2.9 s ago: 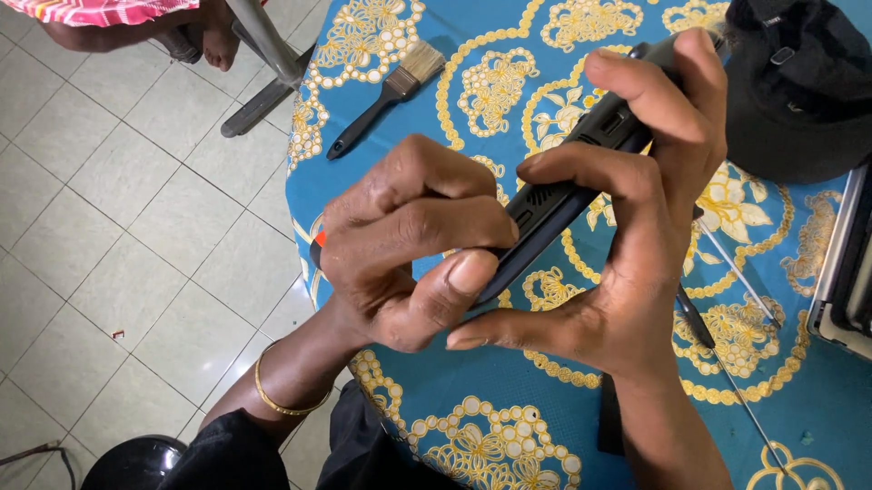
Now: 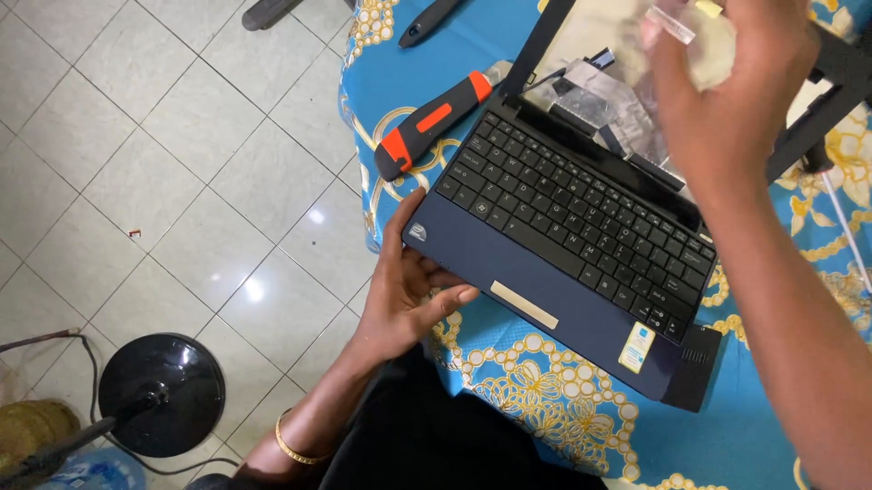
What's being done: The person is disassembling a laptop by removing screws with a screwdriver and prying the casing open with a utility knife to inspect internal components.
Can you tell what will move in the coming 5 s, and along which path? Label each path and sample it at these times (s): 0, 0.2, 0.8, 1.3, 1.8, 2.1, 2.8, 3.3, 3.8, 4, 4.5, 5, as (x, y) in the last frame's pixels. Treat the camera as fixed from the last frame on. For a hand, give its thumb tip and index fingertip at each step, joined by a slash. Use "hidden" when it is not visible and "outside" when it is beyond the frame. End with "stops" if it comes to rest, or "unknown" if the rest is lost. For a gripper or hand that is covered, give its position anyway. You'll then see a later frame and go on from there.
dark blue ASUS netbook laptop: (599, 191) (622, 179) (651, 158) (627, 168) (629, 204) (638, 212) (685, 162) (693, 151) (699, 152) (695, 154) (688, 158) (687, 158)
left hand: (472, 293)/(422, 191) (484, 284)/(426, 179) (520, 207)/(470, 157) (521, 203)/(449, 159) (511, 269)/(448, 211) (517, 261)/(455, 204) (601, 132)/(524, 116) (585, 114)/(540, 90) (593, 121)/(543, 107) (561, 123)/(542, 121) (524, 143)/(536, 139) (526, 145)/(534, 135)
right hand: (656, 12)/outside (547, 279)/(550, 162) (620, 283)/(594, 167) (640, 289)/(574, 178) (613, 346)/(562, 227) (623, 345)/(570, 231) (753, 225)/(743, 153) outside outside outside outside outside

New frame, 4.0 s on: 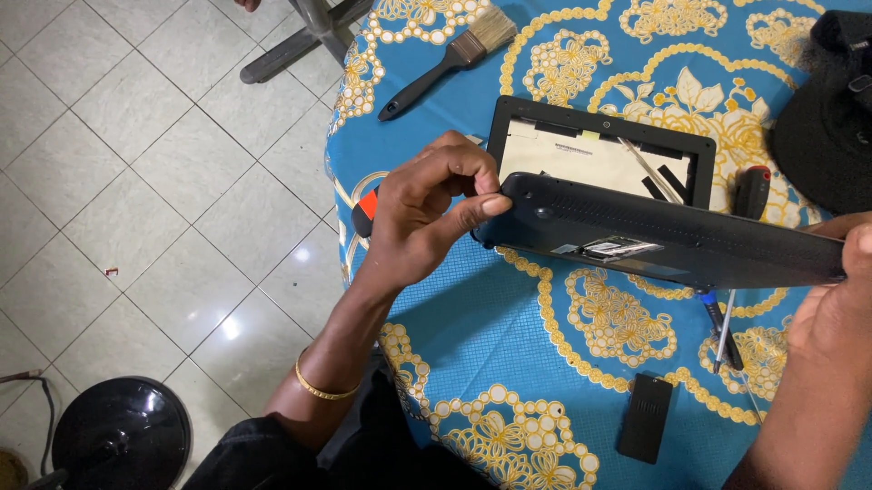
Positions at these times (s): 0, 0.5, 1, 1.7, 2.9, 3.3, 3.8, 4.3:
dark blue ASUS netbook laptop: (640, 218) (634, 221) (633, 222) (641, 213) (577, 234) (583, 243) stops
screwdriver with black and red handle: (748, 211) (748, 211) (748, 211) (748, 211) (748, 211) (755, 259) (782, 252) (512, 220)
left hand: (506, 201)/(491, 198) (476, 216)/(484, 215) (479, 217)/(483, 211) (507, 213)/(500, 166) (487, 188)/(490, 167) (470, 266)/(462, 231) (462, 247)/(460, 229) (448, 231)/(464, 210)
right hand: (853, 237)/(831, 244) (858, 223)/(818, 238) (858, 224)/(841, 235) (849, 204)/(830, 207) (669, 199)/(671, 184) (720, 254)/(747, 251) (761, 246)/(758, 232) (704, 190)/(711, 181)

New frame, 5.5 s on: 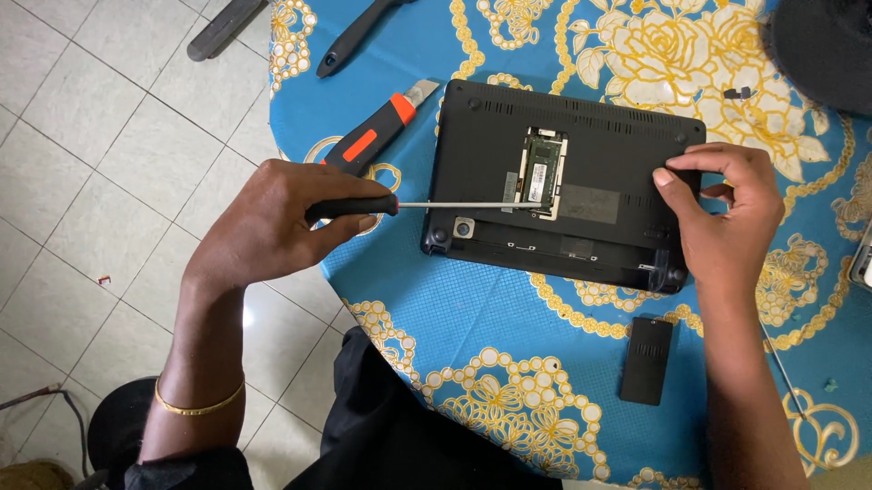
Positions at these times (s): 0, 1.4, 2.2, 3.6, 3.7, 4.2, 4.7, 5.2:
dark blue ASUS netbook laptop: (563, 186) (569, 185) (555, 171) (540, 179) (542, 174) (556, 165) (553, 166) (550, 175)
screwdriver with black and red handle: (416, 206) (394, 213) (450, 303) (444, 298) (442, 298) (442, 296) (453, 295) (475, 308)
left hand: (377, 221)/(393, 202) (351, 247)/(365, 215) (412, 299)/(428, 281) (418, 300)/(426, 279) (417, 300)/(424, 281) (417, 300)/(422, 280) (418, 300)/(427, 277) (442, 303)/(442, 274)
right hand: (661, 170)/(674, 164) (545, 236)/(556, 214) (571, 176)/(582, 159) (553, 195)/(564, 180) (552, 186)/(560, 186) (523, 191)/(539, 188) (586, 148)/(587, 143) (656, 148)/(662, 131)

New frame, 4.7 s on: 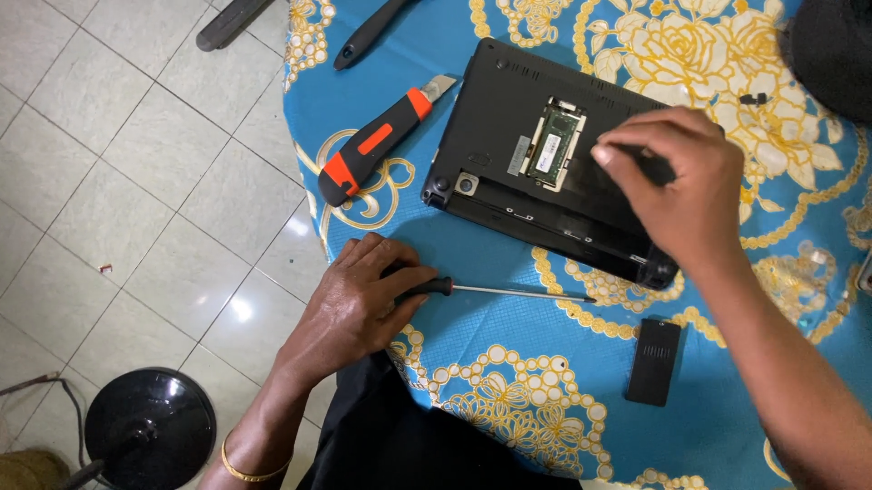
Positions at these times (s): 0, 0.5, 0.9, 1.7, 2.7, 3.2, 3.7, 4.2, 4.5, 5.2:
dark blue ASUS netbook laptop: (565, 163) (560, 174) (555, 176) (573, 167) (582, 183) (615, 177) (615, 179) (634, 195) (645, 225) (534, 239)
screwdriver with black and red handle: (467, 289) (492, 302) (511, 322) stops
left hand: (427, 294)/(437, 271) (451, 298)/(452, 268) (482, 306)/(482, 279) (509, 300)/(514, 238) (514, 294)/(516, 236) (515, 288)/(522, 223) (514, 285)/(521, 222) (800, 146)/(728, 139) (811, 150)/(728, 158) (493, 425)/(490, 362)
right hand: (600, 146)/(601, 141) (669, 149)/(675, 132) (665, 117)/(689, 144) (692, 91)/(727, 152) (641, 169)/(711, 199) (688, 219)/(743, 204) (690, 243)/(741, 195) (692, 245)/(706, 172) (811, 192)/(738, 203) (718, 218)/(730, 218)

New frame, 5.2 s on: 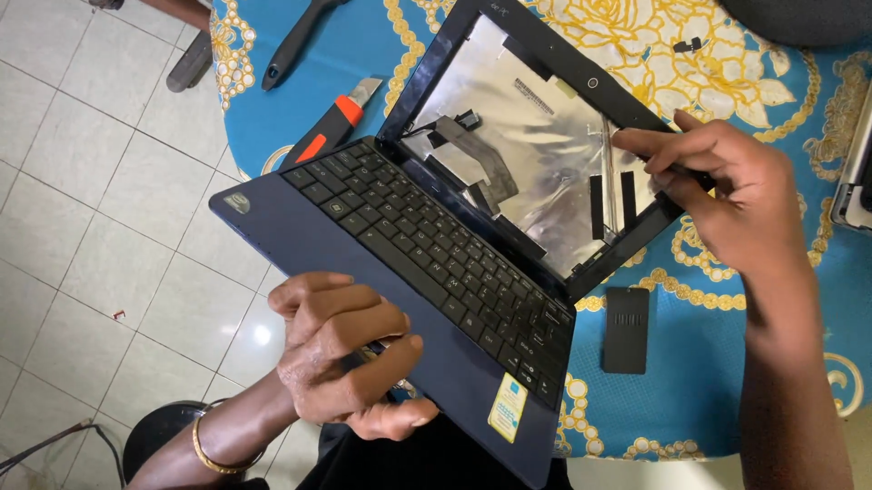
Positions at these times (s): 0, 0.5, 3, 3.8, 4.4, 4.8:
dark blue ASUS netbook laptop: (463, 225) (466, 227) (509, 149) (521, 138) (528, 133) (541, 121)
left hand: (421, 416)/(421, 354) (400, 395)/(427, 363) (461, 339)/(465, 323) (379, 263)/(349, 211) (369, 215)/(351, 169) (360, 159)/(355, 117)
right hand: (655, 174)/(662, 172) (661, 155)/(668, 113) unknown

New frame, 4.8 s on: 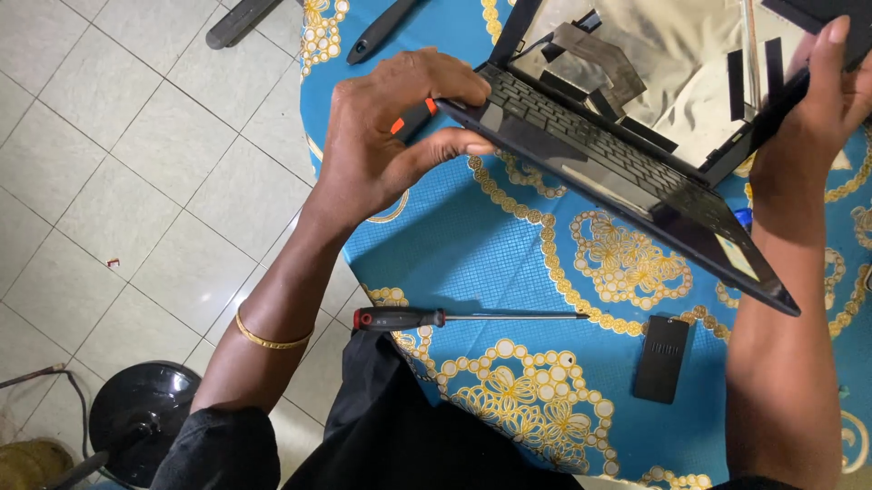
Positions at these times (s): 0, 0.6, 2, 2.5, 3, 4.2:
dark blue ASUS netbook laptop: (634, 143) (673, 124) (710, 104) (694, 107) (653, 141) (559, 192)
left hand: (485, 148)/(482, 106) (538, 81)/(512, 34) unknown
right hand: (836, 42)/(871, 9) outside/(847, 81) outside outside (871, 251)/(792, 194) (645, 283)/(656, 251)

